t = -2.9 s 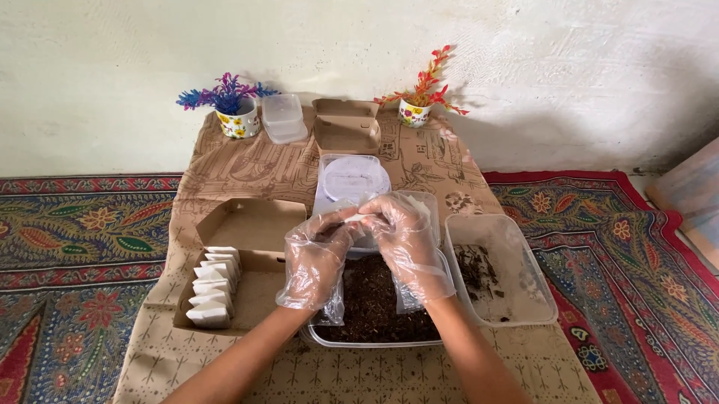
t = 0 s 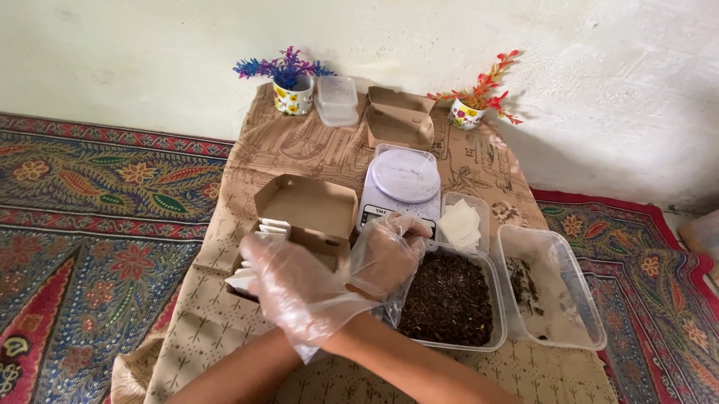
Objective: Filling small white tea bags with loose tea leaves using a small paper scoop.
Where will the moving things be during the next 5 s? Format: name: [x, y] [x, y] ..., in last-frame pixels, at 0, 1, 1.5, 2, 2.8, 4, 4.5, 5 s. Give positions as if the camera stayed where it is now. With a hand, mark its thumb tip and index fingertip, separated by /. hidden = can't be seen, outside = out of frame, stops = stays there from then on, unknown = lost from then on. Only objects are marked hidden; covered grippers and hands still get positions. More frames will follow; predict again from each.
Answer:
empty white tea bag: hidden hidden hidden hidden hidden [463, 227] [443, 217] [442, 213]
left hand: [419, 243]/[426, 240] [424, 238]/[424, 237] [423, 236]/[424, 235] [384, 211]/[404, 211] [418, 246]/[426, 242] [435, 221]/[432, 193] [440, 229]/[437, 230] [429, 222]/[425, 219]
right hand: [246, 251]/[241, 264] [287, 276]/[288, 260] [283, 263]/[281, 253] [326, 247]/[314, 238] [449, 209]/[446, 210] [469, 194]/[461, 189] [466, 197]/[463, 184] [458, 190]/[454, 186]

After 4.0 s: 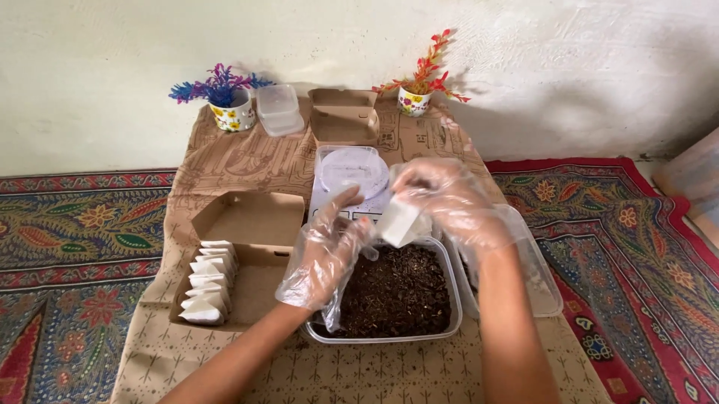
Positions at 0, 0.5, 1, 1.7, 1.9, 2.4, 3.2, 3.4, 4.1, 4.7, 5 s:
empty white tea bag: [397, 221] [374, 214] [373, 210] [371, 187] [364, 198] [359, 202] [359, 207] [363, 208] [359, 242] stops
left hand: [359, 221]/[358, 192] [374, 226]/[371, 228] [364, 221]/[362, 218] [349, 208]/[349, 201] [348, 210]/[343, 196] [351, 218]/[345, 202] [364, 220]/[353, 204] [361, 214]/[351, 202] [359, 212]/[357, 209] [367, 209]/[357, 198] [359, 208]/[357, 195]
right hand: [396, 186]/[389, 183] [392, 190]/[389, 178] [380, 185]/[379, 181] [349, 208]/[359, 187] [347, 211]/[364, 185] [364, 217]/[369, 209] [356, 224]/[352, 205] [357, 223]/[361, 182] [364, 218]/[369, 210] [369, 215]/[370, 209] [361, 223]/[365, 228]

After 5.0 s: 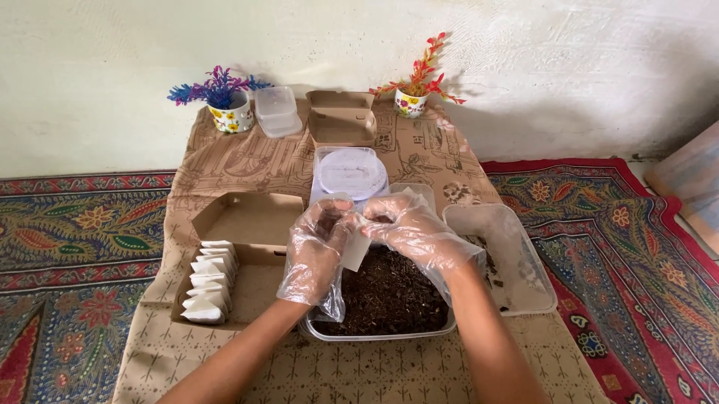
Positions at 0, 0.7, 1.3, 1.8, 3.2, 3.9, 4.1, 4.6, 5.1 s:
empty white tea bag: [356, 246] [369, 213] [366, 209] [362, 205] stops
left hand: [358, 207]/[355, 195] [358, 220]/[359, 212] [357, 213]/[358, 201] [358, 213]/[353, 200] stops
right hand: [359, 223]/[363, 228] [376, 197]/[380, 204] [353, 200]/[364, 219] [362, 207]/[362, 202] [363, 204]/[382, 222] [367, 205]/[366, 212] [367, 204]/[368, 215] [364, 202]/[365, 207] [361, 206]/[364, 206]

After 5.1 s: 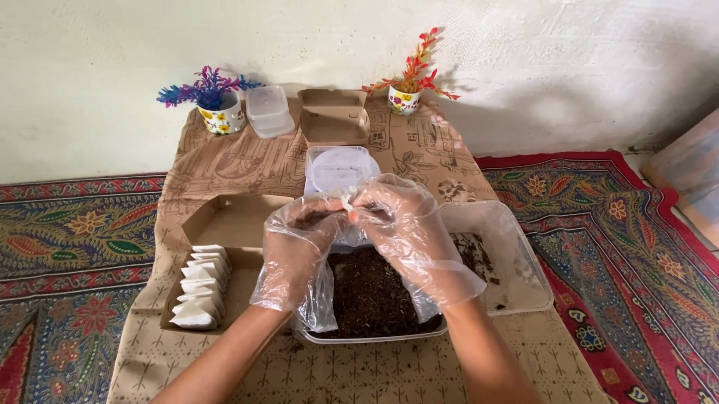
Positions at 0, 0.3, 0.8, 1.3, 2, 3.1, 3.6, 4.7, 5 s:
empty white tea bag: [348, 203] [349, 202] [350, 199] [354, 198] [355, 221] [351, 203] [349, 200] [343, 208] [349, 203]
left hand: [353, 218]/[342, 204] [354, 216]/[343, 201] [354, 217]/[347, 208] [349, 207]/[342, 206] [350, 218]/[346, 203] [349, 203]/[343, 203] [341, 205]/[336, 208] [343, 198]/[338, 202] [349, 218]/[337, 211]
right hand: [350, 207]/[354, 208] [348, 208]/[349, 209] [356, 201]/[364, 215] [366, 202]/[372, 215] [364, 205]/[363, 214] [357, 207]/[367, 213] [348, 212]/[353, 195] [349, 204]/[353, 205] [347, 195]/[350, 195]

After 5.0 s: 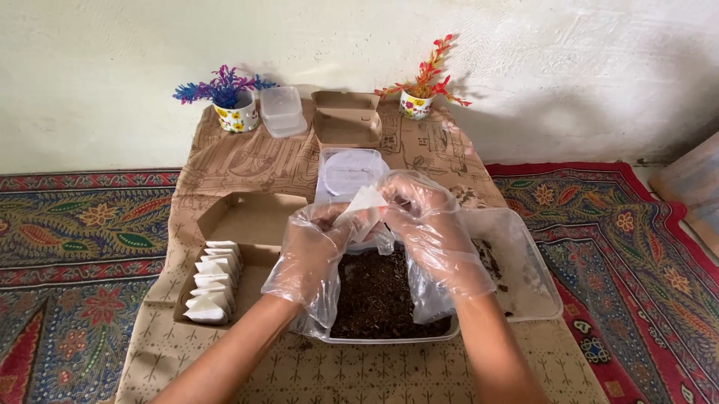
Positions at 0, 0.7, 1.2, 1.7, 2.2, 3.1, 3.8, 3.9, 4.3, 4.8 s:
empty white tea bag: [365, 205] [372, 208] [377, 210] [378, 200] [368, 200] [356, 198] [359, 220] [357, 219] [354, 213] [353, 212]
left hand: [365, 221]/[352, 213] [370, 223]/[363, 206] [368, 229]/[371, 212] [368, 220]/[366, 207] [351, 204]/[360, 195] [339, 204]/[347, 202] [324, 209]/[341, 201] [323, 211]/[338, 201] [329, 204]/[351, 196] [329, 211]/[345, 205]
right hand: [365, 197]/[368, 197] [370, 210]/[384, 214] [387, 216]/[399, 221] [379, 218]/[393, 222] [364, 221]/[391, 227] [389, 220]/[380, 212] [385, 270]/[380, 236] [378, 271]/[375, 219] [408, 276]/[427, 151] [392, 263]/[373, 259]

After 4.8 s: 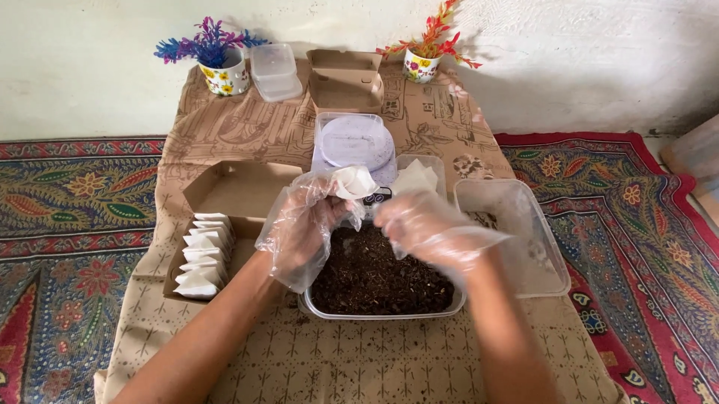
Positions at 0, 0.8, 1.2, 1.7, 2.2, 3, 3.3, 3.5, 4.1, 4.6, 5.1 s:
left hand: [327, 181]/[344, 175] [337, 182]/[346, 179] [335, 182]/[349, 177] [340, 184]/[349, 176] [336, 182]/[348, 176] [336, 183]/[352, 178] [340, 184]/[357, 183] [339, 183]/[352, 182] stops
right hand: [394, 237]/[374, 233] [380, 257]/[370, 253] [364, 260]/[358, 262] [437, 233]/[419, 222] [396, 254]/[386, 253] [425, 240]/[416, 248] [417, 235]/[407, 241] [396, 241]/[389, 244] [402, 243]/[395, 252] [414, 239]/[411, 242] [487, 211]/[477, 218]

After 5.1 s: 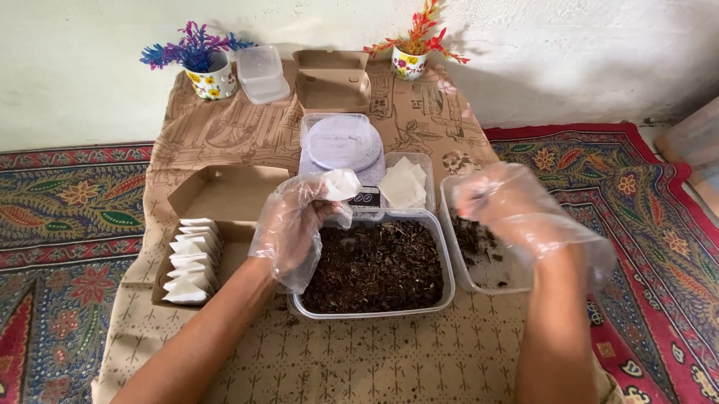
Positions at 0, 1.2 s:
right hand: [470, 207]/[459, 214] [363, 233]/[361, 240]

